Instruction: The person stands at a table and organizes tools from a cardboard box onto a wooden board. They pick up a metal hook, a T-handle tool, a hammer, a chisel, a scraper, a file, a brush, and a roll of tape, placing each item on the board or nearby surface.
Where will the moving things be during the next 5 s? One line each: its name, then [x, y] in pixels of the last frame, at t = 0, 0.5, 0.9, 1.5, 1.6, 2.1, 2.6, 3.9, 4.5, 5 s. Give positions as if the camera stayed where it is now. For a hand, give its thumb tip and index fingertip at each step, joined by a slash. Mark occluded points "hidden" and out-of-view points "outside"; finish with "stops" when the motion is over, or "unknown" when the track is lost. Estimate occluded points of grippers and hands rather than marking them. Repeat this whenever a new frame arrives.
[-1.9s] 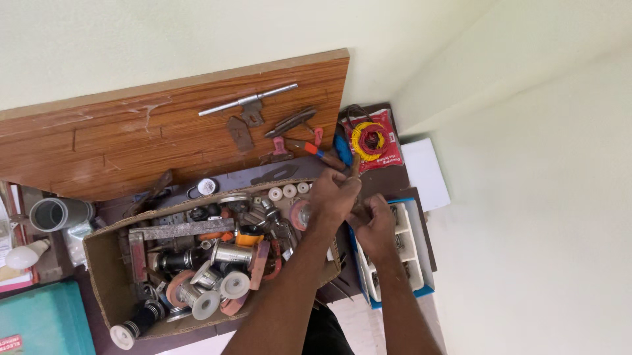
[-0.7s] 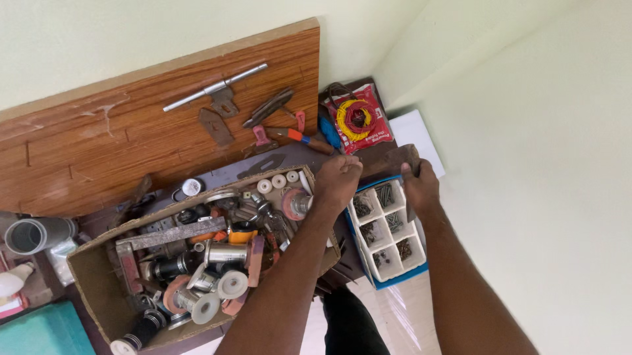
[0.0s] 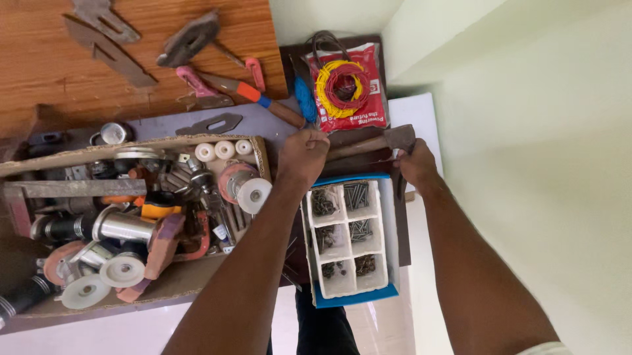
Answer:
wooden-handled hammer: [367, 146] [361, 152] [327, 164] [320, 152] stops
pink-handled scraper: [199, 87] [199, 87] [199, 87] [199, 87] [199, 87] [192, 84] [164, 88] hidden hidden [136, 141]
dark slotted metal plane blade: [188, 40] [188, 40] [188, 40] [188, 40] [188, 40] [188, 40] [188, 40] [178, 36] [181, 86] [164, 159]
left hand: [325, 140]/[325, 140] [312, 133]/[312, 126] [226, 104]/[220, 91] [169, 92]/[150, 70] [174, 87]/[160, 67] [177, 92]/[167, 79] [142, 94]/[134, 84] [163, 68]/[146, 57] [131, 81]/[152, 102] [120, 129]/[132, 140]
right hand: [402, 151]/[405, 146] [395, 157]/[403, 160] [358, 131]/[369, 124] [204, 97]/[223, 72] [202, 92]/[217, 67] [190, 88]/[188, 79] [168, 96]/[167, 83] [164, 35]/[220, 18] [177, 75]/[194, 70] [178, 140]/[192, 150]

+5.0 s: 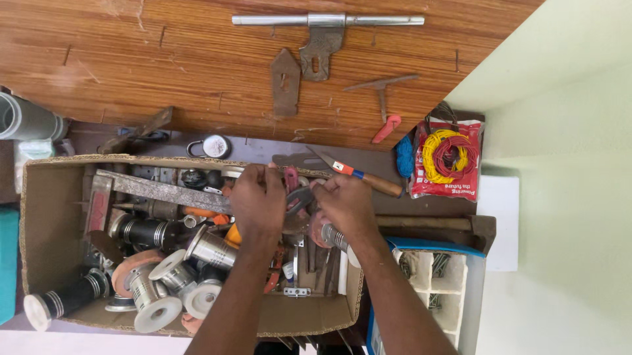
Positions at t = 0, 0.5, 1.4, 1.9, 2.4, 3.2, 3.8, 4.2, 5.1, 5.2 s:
dark slotted metal plane blade: [299, 200] hidden hidden hidden hidden [290, 217] stops
small rusty T-shaped tool: [381, 88] [381, 88] [377, 91] [319, 188] [328, 182] stops
small red plastic-handled tool: [386, 129] [386, 129] [386, 129] [386, 129] [386, 129] [383, 136] [348, 191] [331, 212] [323, 229] [323, 229]
left hand: [272, 164]/[273, 175] [329, 115]/[324, 101] [352, 93]/[347, 102] [304, 171]/[308, 178] [290, 162]/[283, 175] [367, 145]/[363, 133] [345, 172]/[348, 175] [325, 176]/[329, 176] unknown
right hand: [313, 184]/[318, 195] [369, 100]/[395, 98] [400, 82]/[393, 96] [334, 174]/[332, 178] [350, 160]/[355, 168] [374, 137]/[392, 138] [357, 191]/[354, 193] [355, 197]/[351, 197] outside outside

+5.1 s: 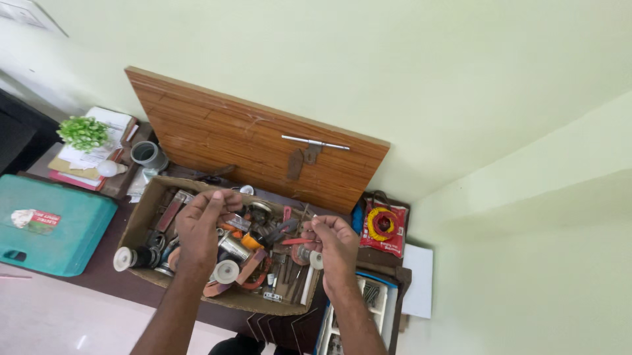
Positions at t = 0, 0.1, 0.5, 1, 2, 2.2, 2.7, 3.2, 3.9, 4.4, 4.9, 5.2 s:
left hand: [217, 193]/[229, 193] [207, 198]/[220, 196] [144, 197]/[158, 193] [41, 185]/[58, 181] outside outside outside outside [36, 120]/[44, 116] [113, 130]/[117, 128] [147, 137]/[149, 136] [156, 139]/[159, 138]
right hand: [317, 222]/[314, 222] [318, 228]/[315, 228] [264, 235]/[262, 235] [170, 245]/[171, 247] [134, 219]/[133, 217] [112, 205]/[111, 204] [50, 176]/[52, 175] [45, 156]/[49, 155] [137, 156]/[135, 157] [174, 163]/[173, 163] [216, 161]/[217, 163] [227, 163]/[234, 167]

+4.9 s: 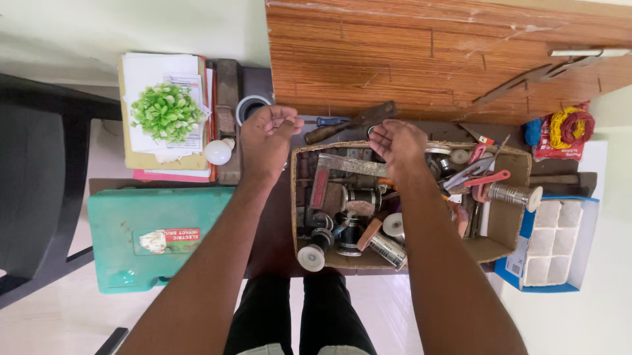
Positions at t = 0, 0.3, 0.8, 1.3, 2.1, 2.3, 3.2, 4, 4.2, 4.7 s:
wide wooden-handled chisel: [351, 122] [349, 124] [350, 127] [355, 137] [377, 59] [378, 51] [375, 48] [365, 41] stops
left hand: [291, 118]/[293, 114] [295, 113]/[297, 109] [295, 116]/[297, 111] [300, 131]/[296, 119] [309, 68]/[289, 29] [315, 58]/[303, 20] [306, 55]/[288, 21] [278, 101]/[275, 78] [278, 125]/[277, 103] [295, 142]/[295, 120]
right hand: [388, 121]/[385, 122] [382, 113]/[387, 115] [383, 116]/[387, 111] [412, 140]/[416, 129] [462, 69]/[470, 69] [454, 64]/[463, 59] [441, 71]/[455, 63] [450, 134]/[442, 132] [436, 165]/[428, 161] [448, 196]/[438, 194]

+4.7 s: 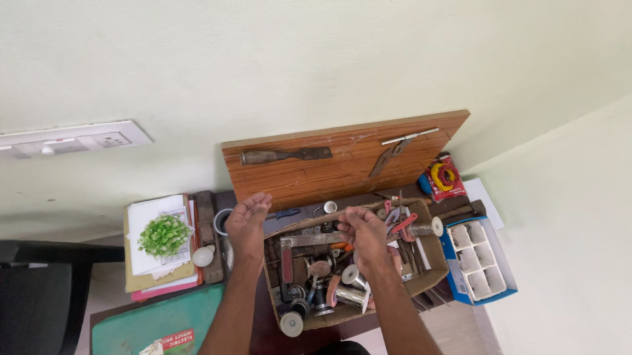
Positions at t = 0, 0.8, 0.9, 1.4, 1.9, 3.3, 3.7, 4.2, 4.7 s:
dark slotted metal plane blade: [392, 219] [392, 219] [392, 219] [392, 219] [393, 215] [364, 184] [348, 174] [363, 156] [342, 151]
left hand: [264, 206]/[262, 196] [358, 195]/[354, 188] [367, 198]/[364, 189] [371, 207]/[371, 200] [362, 216]/[360, 210] [355, 187]/[351, 186] [333, 167]/[333, 168] [353, 152]/[350, 150] [327, 150]/[320, 149]
right hand: [349, 211]/[346, 213] [427, 208]/[424, 208] [429, 209]/[426, 209] [400, 228]/[398, 227] [381, 222]/[390, 229] [353, 200]/[354, 186] [353, 189]/[349, 176] [375, 164]/[378, 157] [359, 160]/[360, 152]

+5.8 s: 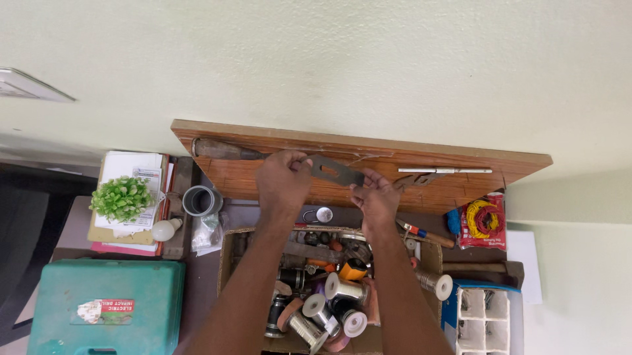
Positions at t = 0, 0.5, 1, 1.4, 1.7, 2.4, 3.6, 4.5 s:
dark slotted metal plane blade: [334, 172] [357, 199] [357, 180] [355, 172] [355, 174] [354, 174] [344, 173] [344, 173]
round rusty brown disc: hidden hidden hidden hidden hidden hidden [277, 286] [250, 254]
left hand: [309, 163]/[306, 161] [350, 184]/[347, 176] [353, 198]/[349, 163] [350, 190]/[347, 160] [348, 188]/[351, 163] [349, 189]/[349, 172] [250, 268]/[252, 260] [239, 273]/[230, 257]
right hand: [353, 189]/[362, 173] [350, 207]/[348, 206] [339, 203]/[343, 200] [340, 189]/[337, 188] [336, 184]/[341, 183] [358, 188]/[358, 190] [279, 286]/[283, 277] [258, 240]/[260, 241]

